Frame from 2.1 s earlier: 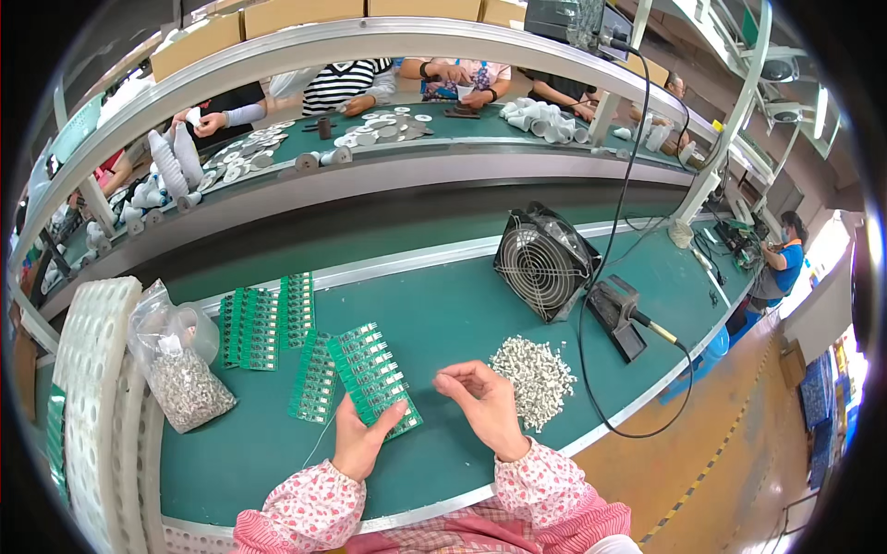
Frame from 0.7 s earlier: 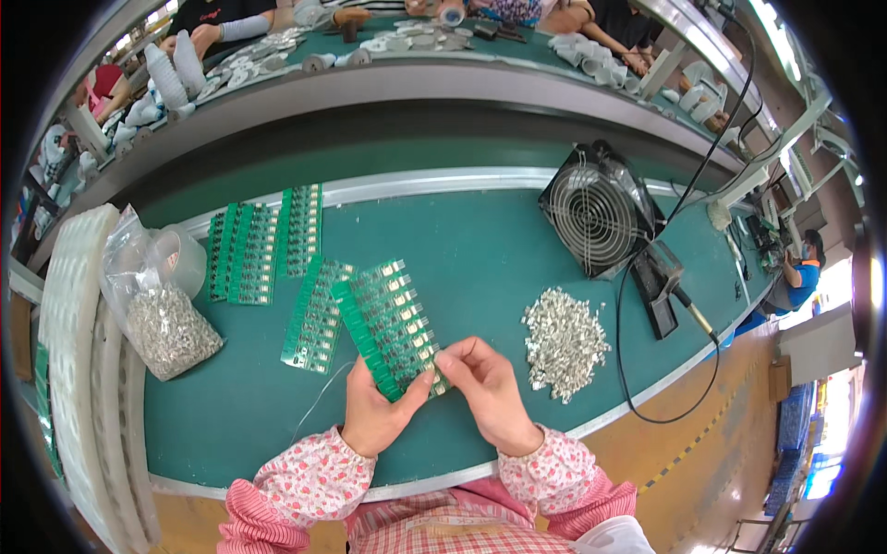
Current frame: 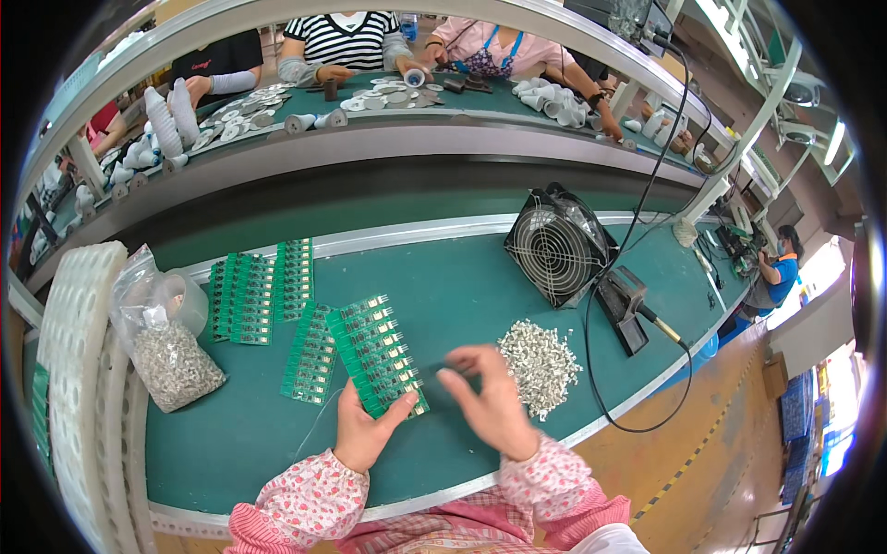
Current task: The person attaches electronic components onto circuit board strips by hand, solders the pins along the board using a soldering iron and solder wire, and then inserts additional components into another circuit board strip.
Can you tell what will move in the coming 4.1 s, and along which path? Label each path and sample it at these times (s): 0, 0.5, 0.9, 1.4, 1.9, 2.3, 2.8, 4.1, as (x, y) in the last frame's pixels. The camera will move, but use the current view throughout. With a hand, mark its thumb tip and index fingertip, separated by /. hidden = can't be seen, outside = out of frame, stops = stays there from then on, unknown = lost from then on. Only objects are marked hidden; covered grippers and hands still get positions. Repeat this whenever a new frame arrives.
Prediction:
small silver connector: hidden (501, 353) (450, 362) (420, 391) (412, 388) (422, 391) hidden hidden
small silver connector: hidden hidden hidden hidden hidden hidden (500, 348) (417, 396)
right hand: (447, 377)/(456, 356) (513, 357)/(516, 351) (466, 369)/(465, 367) (430, 385)/(426, 386) (423, 382)/(418, 389) (426, 393)/(430, 394) (508, 370)/(513, 356) (425, 394)/(426, 392)

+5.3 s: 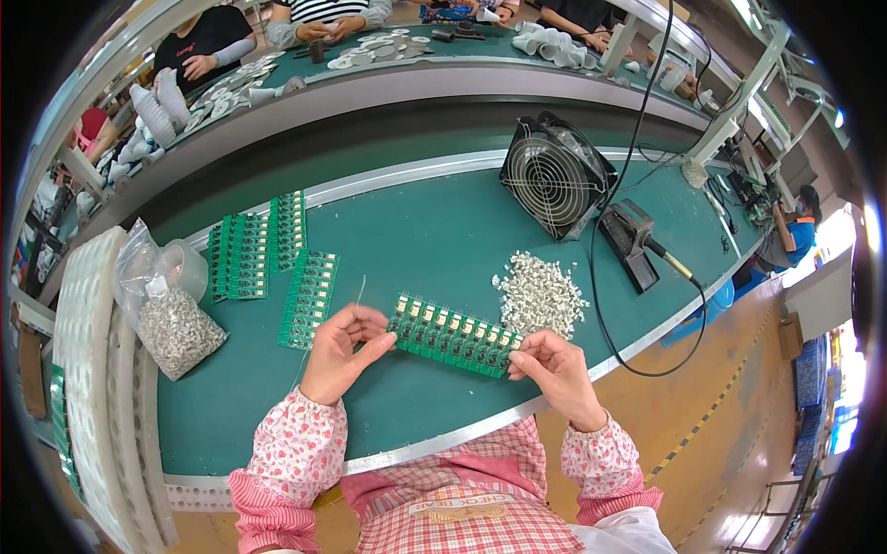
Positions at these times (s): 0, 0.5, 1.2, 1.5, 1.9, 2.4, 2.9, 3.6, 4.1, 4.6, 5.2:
green circuit board strip: (455, 338) (455, 341) (452, 343) (457, 354) (460, 399) stops
soldering iron: (660, 251) (660, 251) (660, 251) (660, 251) (660, 251) (660, 251) (660, 251) (664, 252) (669, 344) (596, 422) (592, 416)
thin solder wire: (337, 324) (341, 329) (341, 327) (335, 333) (339, 396) (357, 421) (366, 433) (423, 424) (430, 422) (435, 434) (437, 431)
left hand: (389, 339)/(383, 323) (392, 343)/(387, 331) (390, 344)/(387, 335) (389, 365)/(392, 348) (390, 413)/(405, 400) (390, 418)/(408, 407) (413, 431)/(418, 411) (488, 423)/(479, 428) (492, 419)/(484, 426) stops
right hand: (516, 356)/(516, 352) (515, 355)/(517, 353) (513, 355)/(516, 353) (521, 360)/(521, 352) (526, 390)/(521, 378) (530, 400)/(514, 380) (533, 412)/(520, 393) (688, 249)/(666, 239) (689, 352)/(673, 335) (592, 421)/(597, 411) (587, 415)/(590, 407)

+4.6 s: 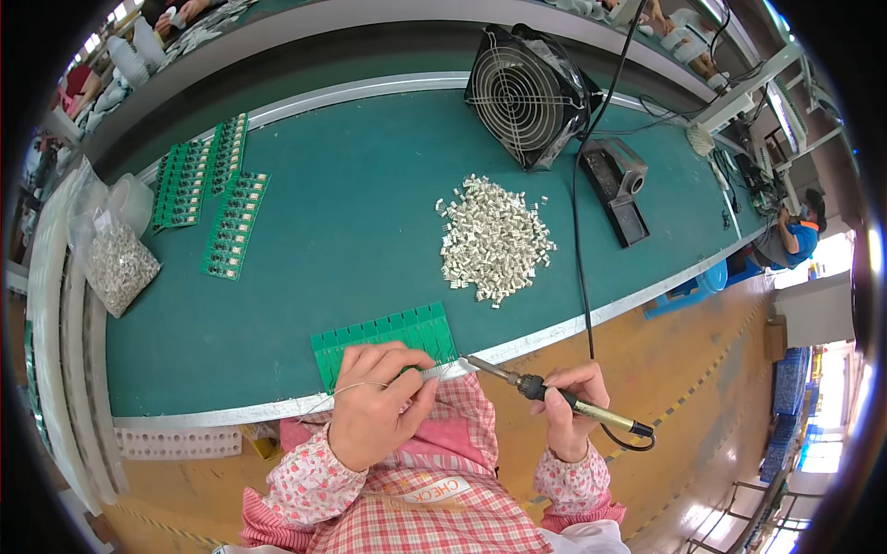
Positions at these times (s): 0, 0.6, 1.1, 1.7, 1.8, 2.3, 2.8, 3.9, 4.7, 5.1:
soldering iron: (552, 395) (547, 385) (548, 384) (543, 386) (538, 384) (532, 385) (532, 387) (518, 391) (515, 394) (509, 394)
thin solder wire: (360, 384) (364, 379) (367, 378) (361, 379) (360, 379) (361, 377) (363, 378) (349, 378) (336, 383) (342, 380)
left hand: (427, 384)/(418, 389) (425, 378)/(418, 385) (428, 376)/(419, 385) (422, 378)/(411, 393) (422, 378)/(411, 393) (424, 377)/(411, 392) (428, 376)/(415, 388) (413, 380)/(404, 387) (401, 392)/(384, 396) (402, 388)/(391, 392)
right hand: (548, 392)/(556, 379) (543, 383)/(549, 373) (541, 385)/(549, 373) (550, 384)/(550, 372) (547, 385)/(546, 373) (542, 385)/(541, 373) (542, 386)/(542, 374) (528, 392)/(528, 379) (523, 392)/(525, 379) (517, 392)/(519, 381)

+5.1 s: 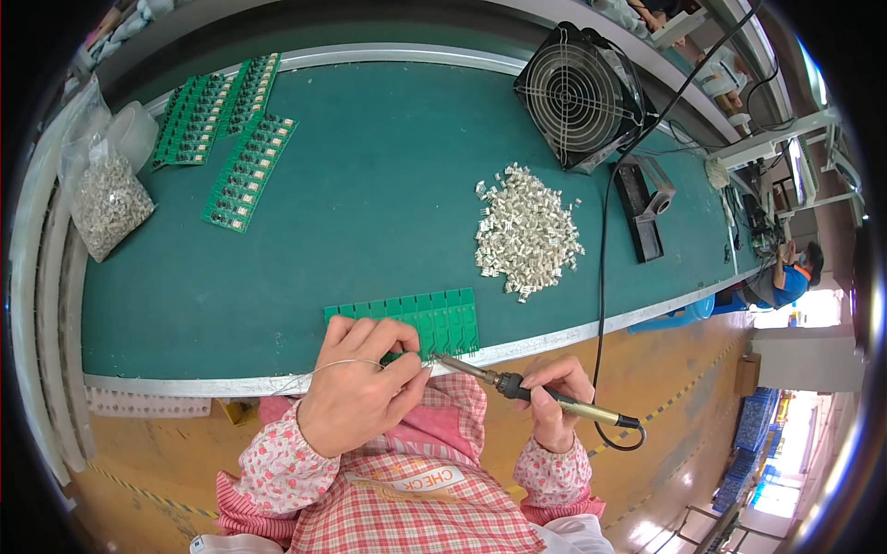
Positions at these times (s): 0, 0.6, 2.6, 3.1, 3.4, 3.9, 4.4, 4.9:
soldering iron: (534, 393) (548, 375) (458, 414) (531, 404) (527, 408) (515, 410) (514, 413) (524, 413)
thin solder wire: (351, 360) (358, 385) (335, 423) (325, 382) (325, 382) (320, 378) (335, 376) (319, 374)
left hand: (415, 375)/(404, 379) (411, 381)/(399, 391) (387, 432)/(377, 434) (382, 372)/(368, 387) (384, 376)/(368, 394) (391, 378)/(374, 393) (395, 374)/(378, 388) (383, 378)/(368, 382)
right hand: (533, 391)/(533, 381) (551, 373)/(547, 363) (443, 432)/(449, 427) (517, 396)/(530, 383) (515, 403)/(528, 391) (501, 408)/(513, 397) (498, 409)/(511, 400) (514, 409)/(528, 399)

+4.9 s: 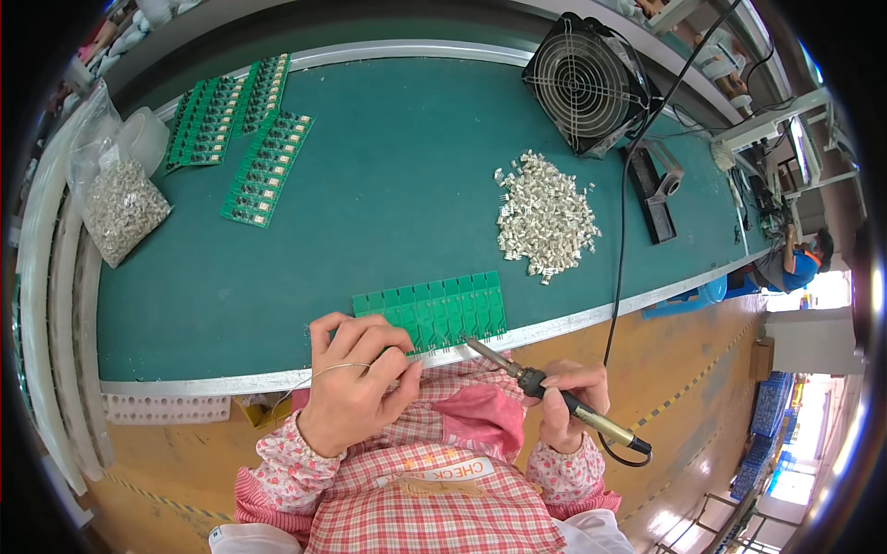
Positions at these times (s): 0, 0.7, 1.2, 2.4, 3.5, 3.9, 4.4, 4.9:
soldering iron: (553, 393) (531, 398) (545, 400) (502, 372) (518, 402) (517, 404) (511, 404) (507, 403)
thin solder wire: (348, 364) (357, 365) (358, 367) (317, 372) (330, 368) stops
left hand: (412, 365)/(398, 369) (412, 364)/(401, 371) (413, 359)/(403, 369) (385, 382)/(361, 385) (393, 370)/(378, 376) stops
right hand: (543, 389)/(556, 378) (515, 393)/(528, 383) (530, 398)/(545, 388) (481, 383)/(477, 369) (504, 397)/(521, 385) (502, 402)/(518, 392) (497, 402)/(513, 388) (492, 402)/(507, 389)

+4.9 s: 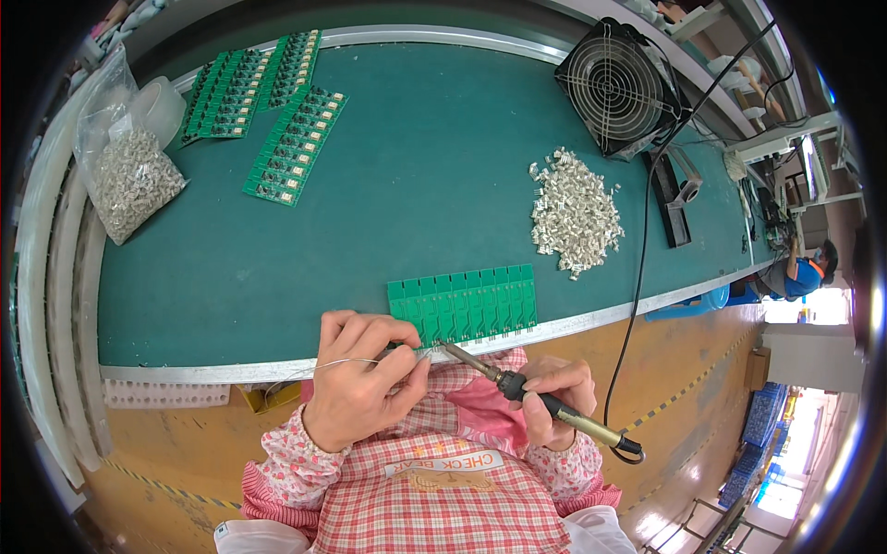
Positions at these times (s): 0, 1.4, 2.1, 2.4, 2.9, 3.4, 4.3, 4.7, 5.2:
green circuit board strip: (463, 305) (463, 305) (463, 305) (463, 305) (463, 305) (463, 309) (466, 225) (464, 233) (456, 236)
soldering iron: (535, 396) (522, 401) (514, 398) (512, 400) (520, 402) (567, 303) (567, 256) (567, 252) (562, 264)
thin solder wire: (352, 360) (336, 355) (326, 354) (326, 355) (320, 351) (318, 303) (311, 206) (317, 211) (310, 203)
left hand: (417, 360)/(405, 368) (402, 363)/(391, 365) (391, 362)/(382, 362) (393, 362)/(386, 364) (385, 360)/(370, 369) (371, 324)/(391, 305) (375, 224)/(389, 203) (375, 231)/(391, 210) (360, 231)/(383, 212)
right hand: (520, 394)/(536, 382) (503, 401)/(522, 388) (495, 398)/(510, 383) (492, 399)/(507, 387) (497, 400)/(512, 389) (554, 302)/(563, 281) (535, 250)/(562, 214) (533, 256)/(561, 218) (527, 262)/(557, 225)

